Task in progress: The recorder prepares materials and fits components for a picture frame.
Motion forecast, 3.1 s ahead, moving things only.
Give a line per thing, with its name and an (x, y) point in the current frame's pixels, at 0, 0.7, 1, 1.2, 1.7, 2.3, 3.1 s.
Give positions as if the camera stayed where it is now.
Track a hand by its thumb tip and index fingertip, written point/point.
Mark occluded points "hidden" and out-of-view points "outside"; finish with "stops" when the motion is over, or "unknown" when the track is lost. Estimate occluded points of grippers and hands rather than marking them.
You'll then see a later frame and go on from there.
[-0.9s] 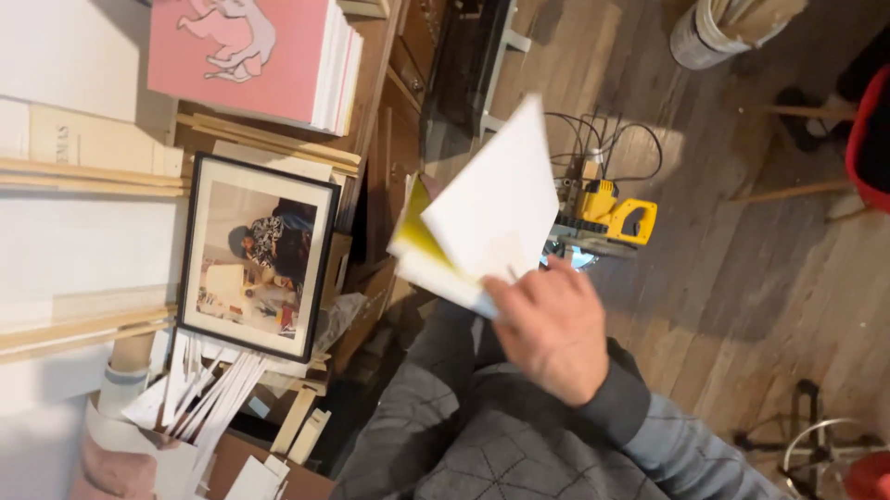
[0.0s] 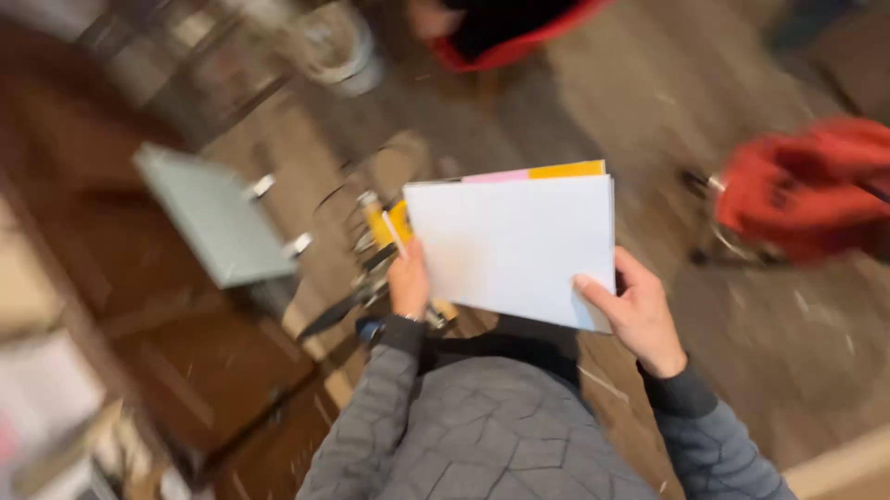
stack of white and coloured paper sheets: (512, 247) (771, 253) (851, 288) outside outside outside outside
thin white stick: (395, 233) (642, 141) (805, 105) outside outside outside outside
left hand: (416, 240)/(428, 239) (673, 159)/(681, 158) (832, 129)/(832, 142) outside outside outside outside
right hand: (584, 282)/(587, 264) (839, 329)/(830, 307) (833, 387)/(810, 369) (832, 428)/(818, 416) outside outside outside

